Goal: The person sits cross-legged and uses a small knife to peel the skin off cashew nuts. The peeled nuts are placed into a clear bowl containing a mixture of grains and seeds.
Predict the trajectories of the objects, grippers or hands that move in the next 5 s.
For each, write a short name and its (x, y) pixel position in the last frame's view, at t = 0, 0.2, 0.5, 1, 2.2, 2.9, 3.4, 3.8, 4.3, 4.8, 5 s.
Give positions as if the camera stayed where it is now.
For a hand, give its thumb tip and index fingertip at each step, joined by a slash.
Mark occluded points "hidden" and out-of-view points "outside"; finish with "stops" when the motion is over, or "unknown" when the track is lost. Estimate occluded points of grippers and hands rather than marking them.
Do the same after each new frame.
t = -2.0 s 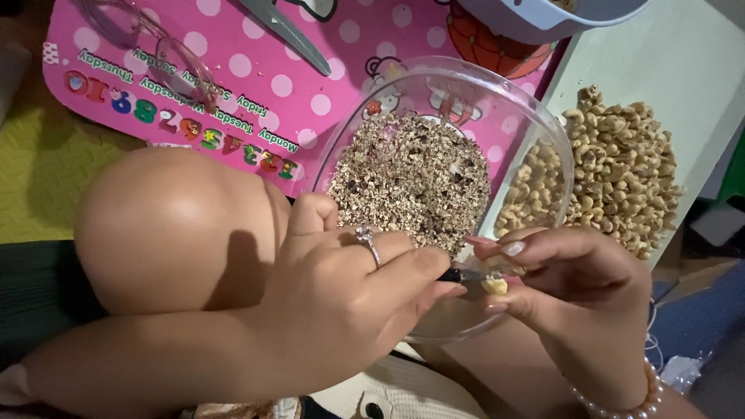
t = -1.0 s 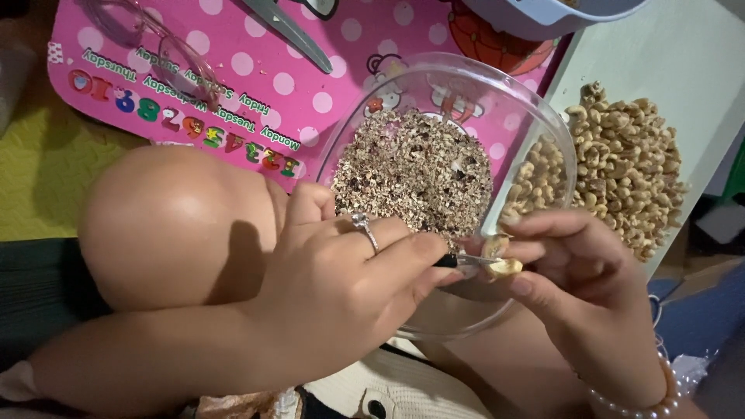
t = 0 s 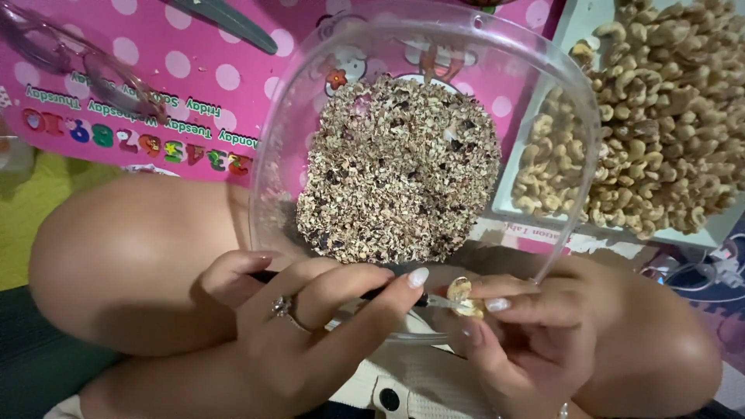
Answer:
small black-handled knife: (420, 299) (424, 299) (409, 288) (414, 303) (415, 298) (406, 284) (418, 296) (420, 291) (426, 293) (420, 284) (416, 276)
curved cashew nut: (466, 303) (465, 303) (449, 312) (456, 306) (447, 303) (444, 304) (443, 299) (441, 297) (440, 300) (443, 295) (424, 300)
left hand: (397, 296)/(419, 277) (389, 303)/(415, 276) (371, 308)/(399, 273) (378, 318)/(405, 277) (383, 313)/(407, 276) (382, 298)/(394, 269) (387, 314)/(406, 282) (379, 308)/(410, 278) (378, 307)/(405, 277) (378, 307)/(402, 276) (398, 301)/(418, 269)
right hand: (468, 319)/(502, 305) (463, 326)/(502, 308) (454, 338)/(486, 321) (454, 335)/(473, 314) (438, 329)/(472, 305) (437, 332)/(468, 309) (439, 326)/(439, 301) (451, 321)/(428, 319) (434, 327)/(461, 315) (438, 319)/(462, 309) (418, 325)/(441, 309)

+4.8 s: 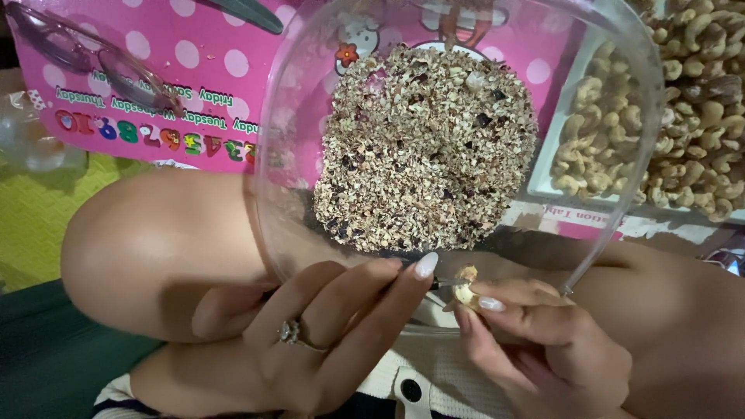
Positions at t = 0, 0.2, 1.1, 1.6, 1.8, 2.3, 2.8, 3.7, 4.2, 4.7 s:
small black-handled knife: (433, 284) (430, 274) (430, 279) (432, 292) (432, 289) (419, 280) (435, 295) (427, 308) (430, 324) (427, 331)
curved cashew nut: (466, 290) (444, 295) (462, 300) (466, 294) (465, 290) (474, 298) (474, 291) (483, 295) (498, 298) (484, 316)
left hand: (385, 309)/(414, 275) (408, 302)/(432, 266) (398, 303)/(415, 260) (392, 320)/(421, 275) (395, 307)/(425, 271) (367, 311)/(405, 261) (411, 309)/(422, 272) (398, 319)/(416, 289) (407, 333)/(422, 294) (384, 325)/(416, 303)
right hand: (460, 316)/(487, 306) (438, 321)/(463, 306) (457, 331)/(490, 311) (461, 324)/(471, 300) (460, 321)/(493, 304) (470, 326)/(508, 315) (463, 325)/(499, 303) (467, 318)/(504, 310) (475, 320)/(513, 318) (463, 348)/(504, 300)

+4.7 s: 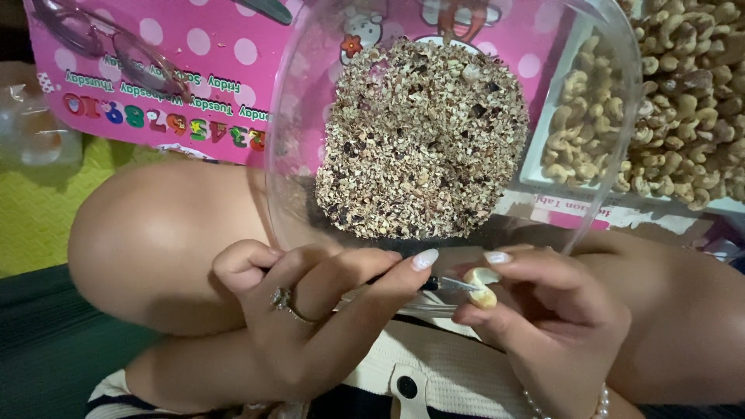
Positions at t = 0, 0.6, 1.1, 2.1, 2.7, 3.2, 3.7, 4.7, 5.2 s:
small black-handled knife: (430, 283) (450, 291) (448, 274) (444, 269) (434, 262) (440, 254) (438, 255) stops
curved cashew nut: (481, 287) (485, 296) (478, 275) (480, 277) (476, 267) (475, 258) (478, 256) (469, 252) (477, 249)
left hand: (389, 276)/(419, 258) (420, 274)/(446, 264) (417, 270)/(443, 246) (417, 275)/(433, 249) (412, 272)/(423, 246) (424, 265)/(426, 242) (431, 261)/(428, 243) (423, 257)/(424, 232) (414, 263)/(422, 233)
right hand: (460, 319)/(500, 270) (462, 309)/(501, 271) (465, 293)/(492, 256) (458, 293)/(487, 257) (478, 288)/(541, 280) (475, 280)/(536, 298) (479, 279)/(526, 307) (474, 278)/(522, 302) (486, 272)/(530, 270)

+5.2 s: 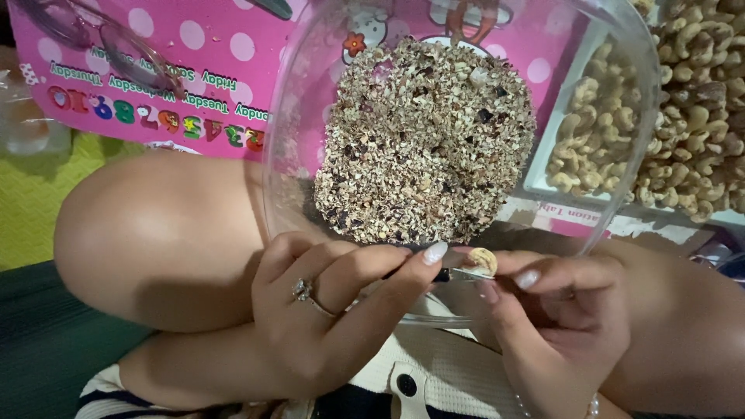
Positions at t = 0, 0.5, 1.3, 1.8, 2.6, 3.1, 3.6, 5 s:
small black-handled knife: (441, 275) (437, 274) (441, 273) (443, 282) (441, 275) (440, 279) (442, 270) (424, 250)
curved cashew nut: (481, 263) (477, 261) (465, 272) (475, 275) (479, 268) (476, 271) (478, 266) (480, 275)
left hand: (419, 287)/(429, 255) (411, 277)/(426, 257) (430, 287)/(429, 265) (415, 281)/(432, 261) (419, 278)/(431, 258) (421, 277)/(428, 257) (425, 279)/(430, 251) (402, 256)/(409, 226)
right hand: (489, 287)/(535, 288) (492, 283)/(534, 276) (478, 292)/(526, 301) (486, 291)/(527, 281) (485, 288)/(536, 300) stops

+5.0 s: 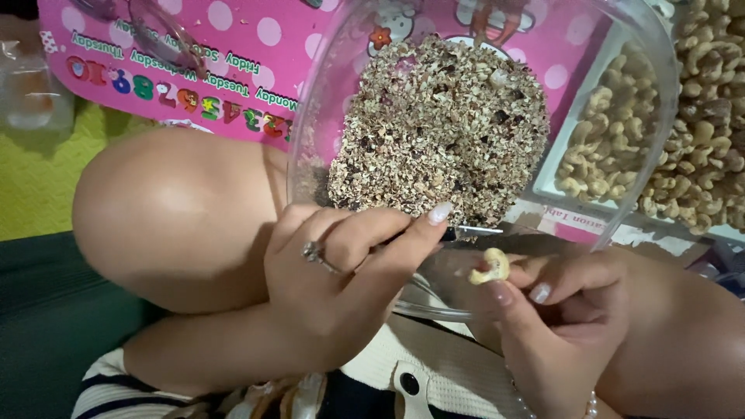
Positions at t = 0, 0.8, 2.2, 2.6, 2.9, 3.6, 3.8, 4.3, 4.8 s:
small black-handled knife: (448, 234) (461, 266) (469, 284) (466, 287) (465, 283) (464, 280) (421, 306) (426, 311) (469, 292)
curved cashew nut: (492, 268) (500, 266) (517, 288) (508, 293) (505, 289) (500, 279) (493, 279) (482, 284) (512, 272)
left hand: (425, 239)/(435, 209) (447, 259)/(454, 242) (440, 277)/(462, 262) (441, 273)/(460, 262) (435, 266)/(459, 259) (445, 275)/(459, 257) (453, 294)/(456, 248) (466, 287)/(490, 274) (469, 292)/(459, 281)
right hand: (500, 283)/(546, 296) (506, 283)/(554, 289) (547, 296)/(516, 281) (530, 286)/(514, 286) (520, 280)/(507, 283) (514, 280)/(502, 275) (512, 279)/(503, 277) (490, 290)/(479, 281) (523, 284)/(524, 273)

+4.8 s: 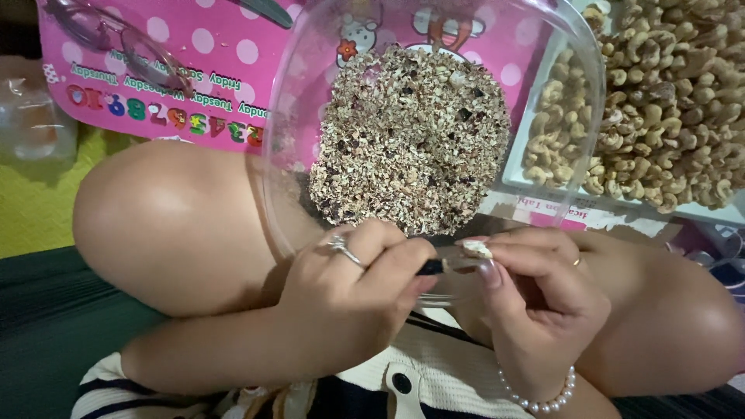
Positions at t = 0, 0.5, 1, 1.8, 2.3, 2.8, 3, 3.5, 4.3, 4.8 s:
small black-handled knife: (432, 267) (437, 253) (429, 247) (409, 225) (247, 160) (214, 163) (230, 171) (230, 168) (387, 229) (400, 226)
curved cashew nut: (475, 249) (475, 238) (473, 236) (507, 233) (490, 235) hidden hidden hidden hidden hidden
small cashew piece: hidden hidden hidden hidden hidden hidden hidden hidden (472, 252) (437, 247)
left hand: (430, 265)/(423, 257) (434, 256)/(421, 243) (427, 260)/(414, 224) (406, 236)/(409, 208) (260, 186)/(304, 186) (212, 171)/(277, 193) (221, 176)/(283, 200) (230, 185)/(283, 187) (415, 237)/(425, 243) (426, 232)/(407, 239)
right hand: (486, 259)/(486, 250) (482, 251)/(487, 244) (479, 244)/(487, 241) (510, 244)/(500, 242) (509, 244)/(500, 228) unknown

